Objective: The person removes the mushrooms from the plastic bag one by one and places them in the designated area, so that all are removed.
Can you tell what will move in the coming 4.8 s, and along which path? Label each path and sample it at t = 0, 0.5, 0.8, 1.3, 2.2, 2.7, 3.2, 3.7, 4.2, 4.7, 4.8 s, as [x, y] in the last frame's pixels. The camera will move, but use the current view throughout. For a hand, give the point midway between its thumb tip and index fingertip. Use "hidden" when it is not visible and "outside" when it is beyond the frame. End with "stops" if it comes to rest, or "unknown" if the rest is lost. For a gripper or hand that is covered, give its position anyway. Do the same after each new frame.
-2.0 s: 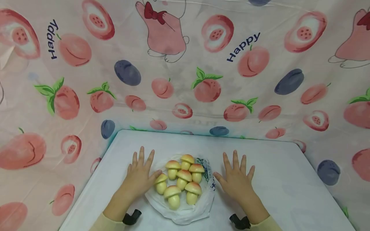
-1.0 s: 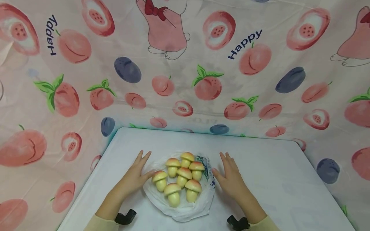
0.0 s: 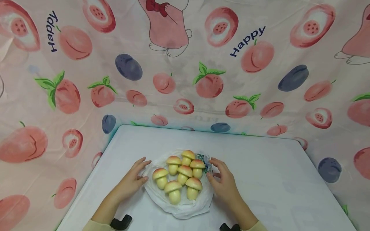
yellow toy mushroom with reddish cap: [193, 188] [193, 188] [193, 188] [193, 188] [193, 188] [193, 187] [193, 188] [193, 187] [195, 184] [199, 182] [200, 181]
left hand: [151, 169] [153, 171] [155, 173] stops
right hand: [209, 166] [207, 168] [205, 171] [202, 174] [198, 180] [197, 183] [197, 182] [198, 181] [200, 178] [204, 176] [205, 175]

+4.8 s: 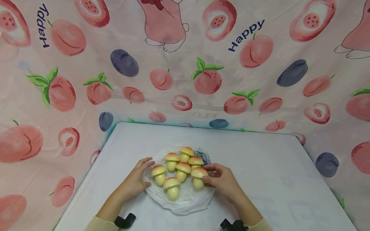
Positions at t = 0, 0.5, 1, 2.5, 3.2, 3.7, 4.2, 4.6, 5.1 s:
yellow toy mushroom with reddish cap: [199, 178] [207, 172] [215, 166] [226, 160] [232, 158] stops
right hand: [203, 172] [212, 166] [220, 162] [230, 155] [236, 153] [236, 153] [239, 153] stops

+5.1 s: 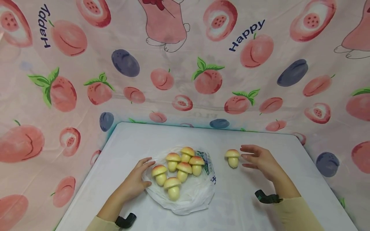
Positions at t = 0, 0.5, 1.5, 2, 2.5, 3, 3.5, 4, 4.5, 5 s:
yellow toy mushroom with reddish cap: [197, 165] [197, 165] [197, 165] [197, 165] [197, 165] [197, 166] [198, 166] [200, 165] [205, 165] [212, 165]
right hand: [241, 150] [229, 154] [207, 160] [205, 161] [203, 161] [201, 160] [201, 159] [204, 158] [209, 159] [216, 158]

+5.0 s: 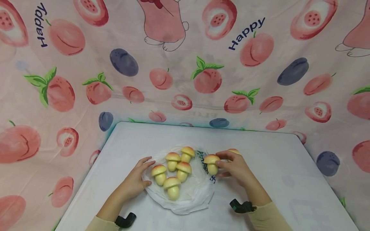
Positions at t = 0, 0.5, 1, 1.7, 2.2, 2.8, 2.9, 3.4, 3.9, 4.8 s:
yellow toy mushroom with reddish cap: [212, 164] [220, 166] [231, 166] [244, 169] [248, 166] [249, 162] [249, 161] [248, 158] stops
right hand: [216, 158] [224, 159] [235, 159] [248, 163] [253, 161] [254, 157] [254, 156] [253, 153] [253, 152] [259, 151]

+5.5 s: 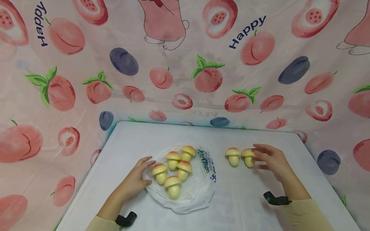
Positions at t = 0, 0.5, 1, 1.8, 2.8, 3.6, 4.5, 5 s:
right hand: [254, 147] [241, 150] [223, 150] [205, 154] [197, 152] [193, 150] stops

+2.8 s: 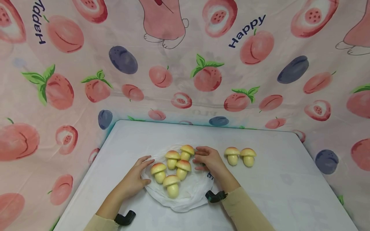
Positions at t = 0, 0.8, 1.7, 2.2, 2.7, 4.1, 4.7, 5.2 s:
yellow toy mushroom with reddish cap: [187, 152] [187, 152] [186, 152] [187, 151] [191, 152] [202, 158] [211, 161] [218, 165]
right hand: [196, 152] [192, 149] [189, 148] [191, 147] [195, 148] [208, 154] [217, 157] [223, 160]

